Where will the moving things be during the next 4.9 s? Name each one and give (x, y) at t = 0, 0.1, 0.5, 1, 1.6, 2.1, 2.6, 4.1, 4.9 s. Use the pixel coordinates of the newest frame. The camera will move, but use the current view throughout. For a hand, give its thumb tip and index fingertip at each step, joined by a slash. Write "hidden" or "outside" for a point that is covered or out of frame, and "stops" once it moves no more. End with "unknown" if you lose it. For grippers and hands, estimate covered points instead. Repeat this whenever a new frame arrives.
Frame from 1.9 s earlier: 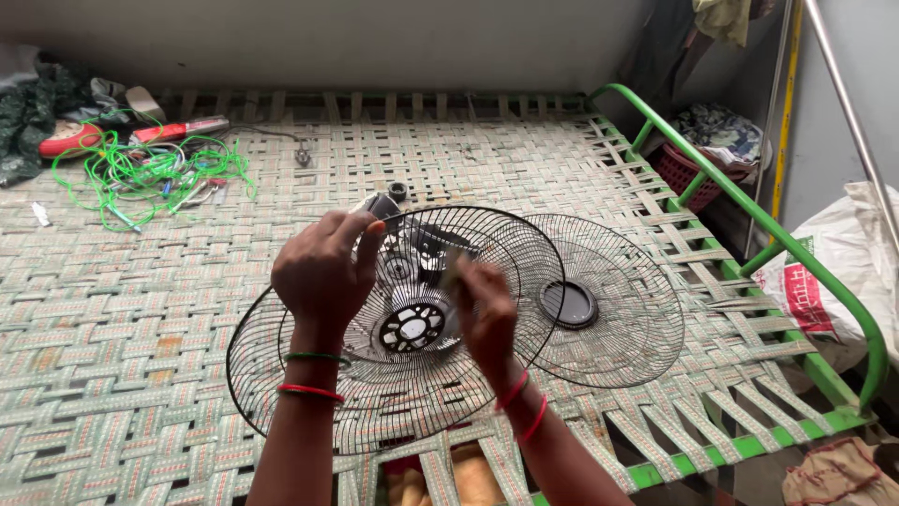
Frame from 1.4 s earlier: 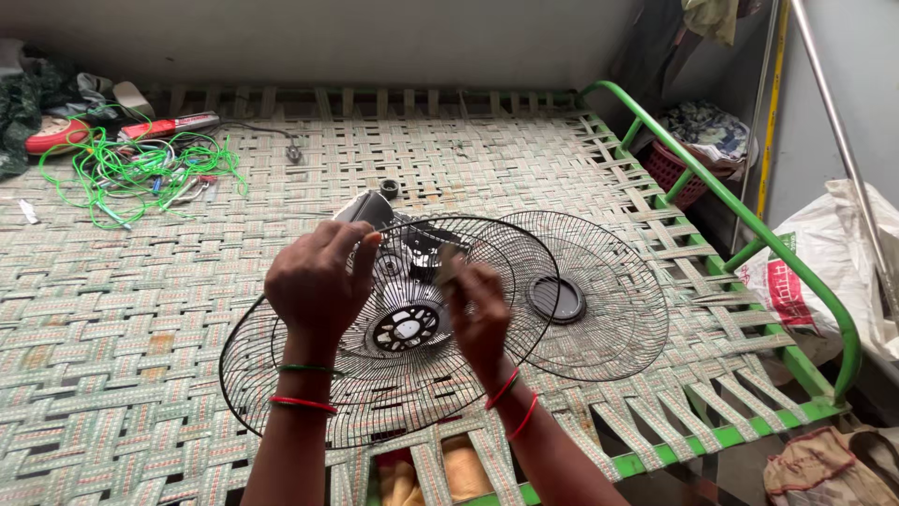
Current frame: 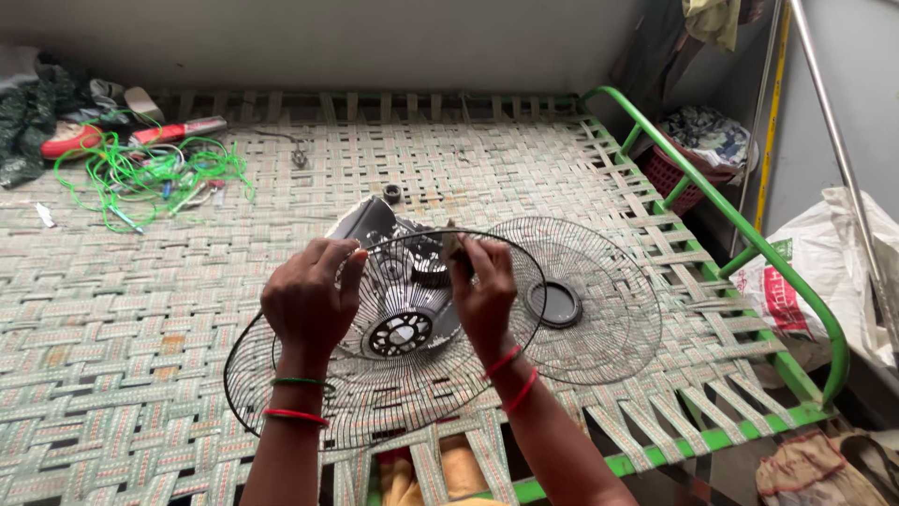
black wire fan grille with perforated hub: (398, 333) (397, 334) (393, 339) (394, 339) (433, 319) stops
small dark cleaning brush: (452, 247) (444, 255) (438, 255) (459, 239) (437, 229) (419, 260) (434, 271) (439, 268) (453, 255)
left hand: (363, 251)/(352, 252) (366, 250)/(353, 252) (364, 255)/(356, 246) (333, 255)/(331, 261) (394, 238)/(403, 222) (392, 242)/(405, 222) (411, 247)/(414, 230) (413, 250)/(408, 242) (409, 248)/(403, 240)
right hand: (449, 258)/(460, 244) (436, 253)/(443, 245) (431, 258)/(436, 251) (469, 241)/(469, 229) (444, 239)/(444, 224) (419, 274)/(420, 256) (427, 275)/(436, 259) (442, 270)/(446, 256) (450, 258)/(455, 251)

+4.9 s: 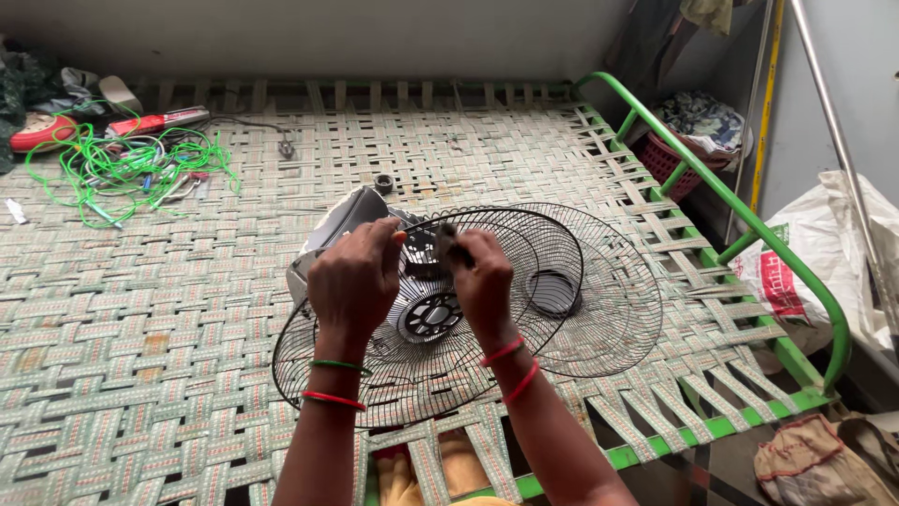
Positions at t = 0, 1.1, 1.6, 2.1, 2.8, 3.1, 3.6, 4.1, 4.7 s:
small dark cleaning brush: (449, 243) (465, 229) (450, 240) (452, 250) (420, 269) (418, 243) (415, 265) (430, 257) (443, 264)
left hand: (402, 234)/(395, 226) (388, 233)/(382, 225) (388, 233)/(383, 226) (388, 232)/(383, 226) (387, 237)/(382, 227) (389, 236)/(382, 228) (380, 236)/(378, 224) (396, 234)/(393, 227) (437, 224)/(420, 227)
right hand: (446, 246)/(451, 238) (458, 228)/(464, 223) (453, 241)/(455, 232) (451, 253)/(455, 244) (420, 281)/(421, 267) (428, 259)/(427, 244) (432, 276)/(427, 258) (441, 265)/(440, 247) (452, 269)/(456, 256)

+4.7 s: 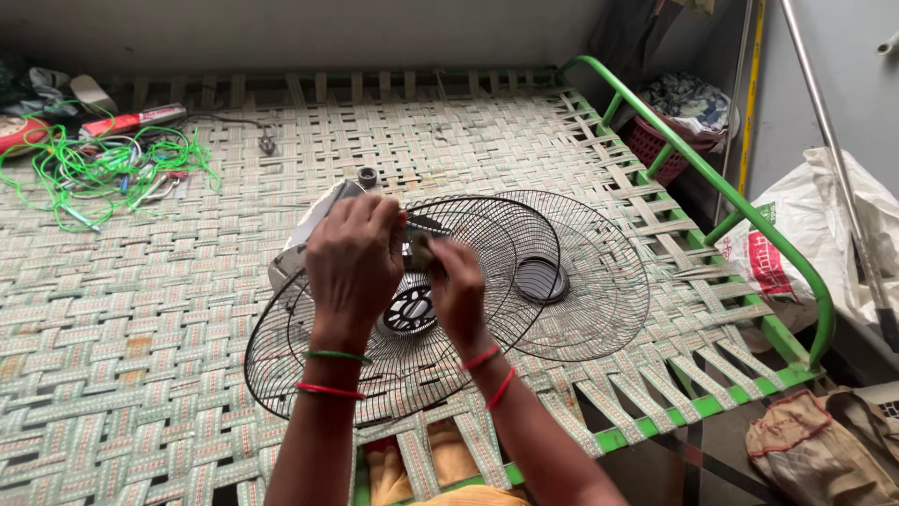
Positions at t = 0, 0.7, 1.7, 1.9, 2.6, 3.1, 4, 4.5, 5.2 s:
black wire fan grille with perforated hub: (407, 309) (401, 311) (392, 313) (390, 312) (388, 315) (380, 307) (381, 310) (379, 317) (383, 324)
small dark cleaning brush: (420, 252) (440, 263) (449, 226) (425, 256) (425, 241) (441, 227) (451, 219) (459, 227) (429, 250)
left hand: (407, 210)/(390, 214) (385, 211)/(368, 219) (373, 219)/(358, 226) (368, 217)/(353, 225) (364, 219)/(349, 228) (352, 213)/(338, 222) (346, 219)/(335, 228) (341, 227)/(329, 234) (344, 233)/(332, 238)
right hand: (429, 257)/(432, 243) (443, 268)/(445, 258) (444, 228)/(454, 217) (422, 263)/(428, 249) (430, 241)/(431, 228) (439, 232)/(443, 219) (440, 220)/(450, 208) (447, 228)/(453, 220) (424, 252)/(425, 244)

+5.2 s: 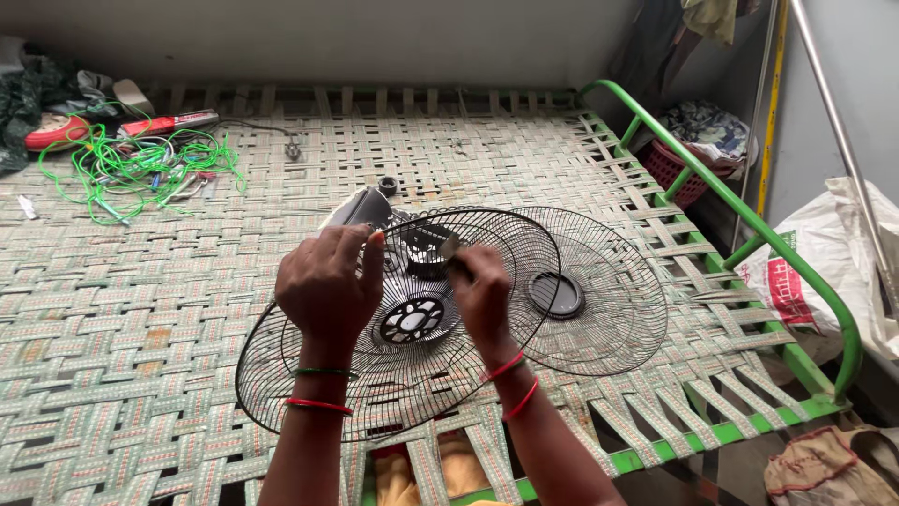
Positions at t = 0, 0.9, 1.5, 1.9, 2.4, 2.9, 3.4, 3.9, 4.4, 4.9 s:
black wire fan grille with perforated hub: (409, 320) (406, 328) (404, 326) (404, 328) (400, 325) (400, 328) (397, 328) (394, 327) (385, 331) (413, 315)
small dark cleaning brush: (452, 254) (494, 241) (494, 236) (450, 284) (432, 300) (446, 281) (450, 270) (447, 278) (500, 239) (476, 221)
left hand: (377, 228)/(363, 233) (366, 239)/(353, 245) (364, 235)/(350, 240) (358, 235)/(346, 243) (355, 233)/(342, 243) (359, 240)/(345, 246) (357, 239)/(345, 245) (346, 238)/(335, 245) (302, 249)/(297, 257) (378, 225)/(370, 212)
right hand: (447, 256)/(449, 248) (488, 238)/(496, 234) (490, 235)/(500, 229) (448, 283)/(450, 279) (436, 306)/(439, 291) (441, 284)/(444, 276) (444, 276)/(449, 270) (441, 278)/(446, 274) (505, 238)/(512, 227) (485, 218)/(489, 208)

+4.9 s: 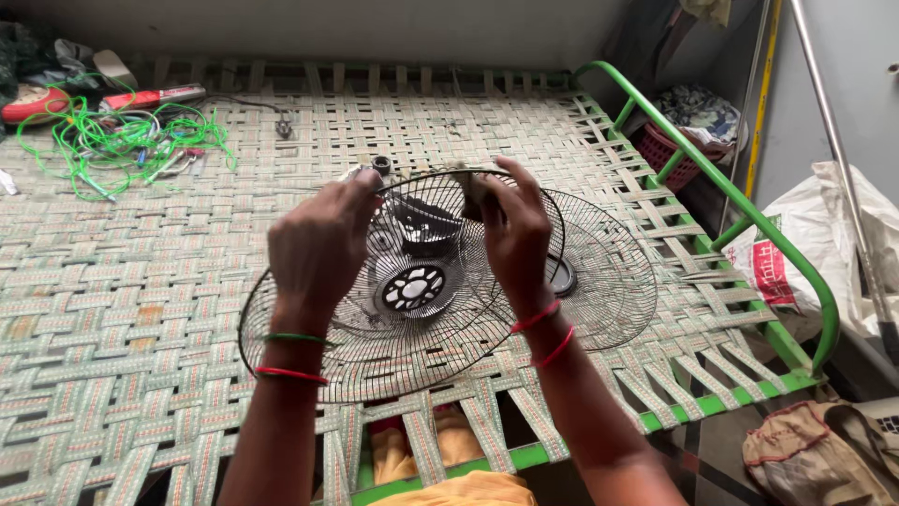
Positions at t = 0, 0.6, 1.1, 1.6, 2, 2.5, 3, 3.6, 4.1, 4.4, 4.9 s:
small dark cleaning brush: (475, 194) (421, 233) (441, 213) (437, 206) (432, 212) (424, 232) (423, 243) (422, 257) (422, 273) (449, 208) (470, 204)
left hand: (377, 197)/(368, 184) (397, 206)/(386, 194) (402, 211)/(392, 201) (401, 210)/(390, 199) (398, 211)/(385, 202) (395, 209)/(384, 199) (376, 205)/(368, 198) (381, 206)/(369, 199) (377, 211)/(366, 201) stops
right hand: (483, 192)/(487, 181) (420, 235)/(425, 227) (441, 220)/(449, 208) (435, 211)/(442, 200) (433, 218)/(439, 206) (428, 226)/(432, 217) (421, 252)/(425, 243) (427, 252)/(430, 243) (425, 270)/(426, 260) (445, 209)/(451, 208) (467, 199)/(473, 198)

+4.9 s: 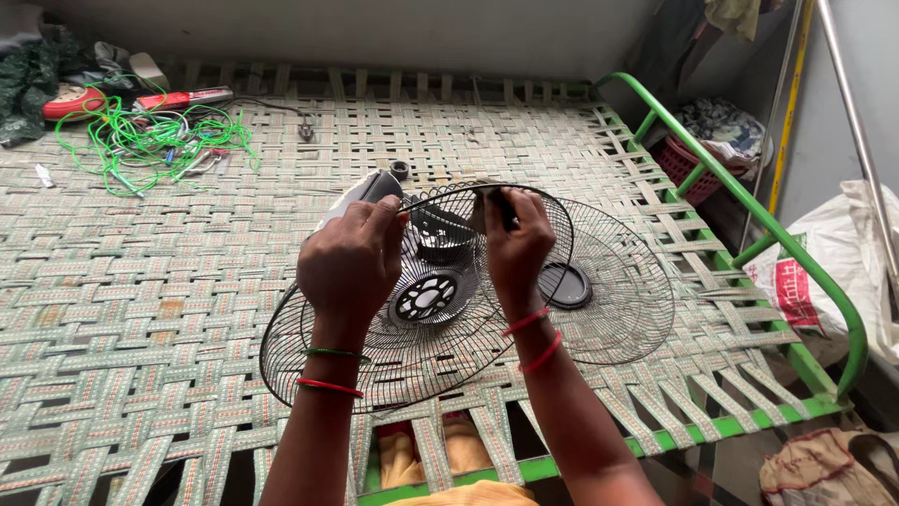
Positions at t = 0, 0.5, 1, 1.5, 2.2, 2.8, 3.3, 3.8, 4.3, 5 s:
black wire fan grille with perforated hub: (423, 298) (423, 295) (427, 297) (428, 295) (427, 299) (428, 299) (435, 296) (455, 299) (470, 290) (463, 291)
small dark cleaning brush: (492, 207) (488, 209) (489, 211) (495, 210) (440, 237) (424, 262) (438, 229) (460, 237) (412, 249) (452, 221)
left hand: (402, 214)/(390, 203) (402, 212)/(389, 203) (409, 214)/(397, 204) (407, 211)/(396, 202) (414, 214)/(403, 204) (402, 214)/(400, 200) (415, 208)/(410, 195) (452, 257)/(459, 219) (394, 239)/(387, 240) (448, 228)/(447, 215)
right hand: (489, 202)/(495, 201) (487, 206)/(493, 214) (485, 209)/(491, 211) (489, 206)/(499, 203) (443, 244)/(447, 236) (422, 275)/(424, 261) (443, 238)/(444, 228) (448, 235)/(454, 223) (540, 184)/(555, 158) (509, 193)/(513, 189)

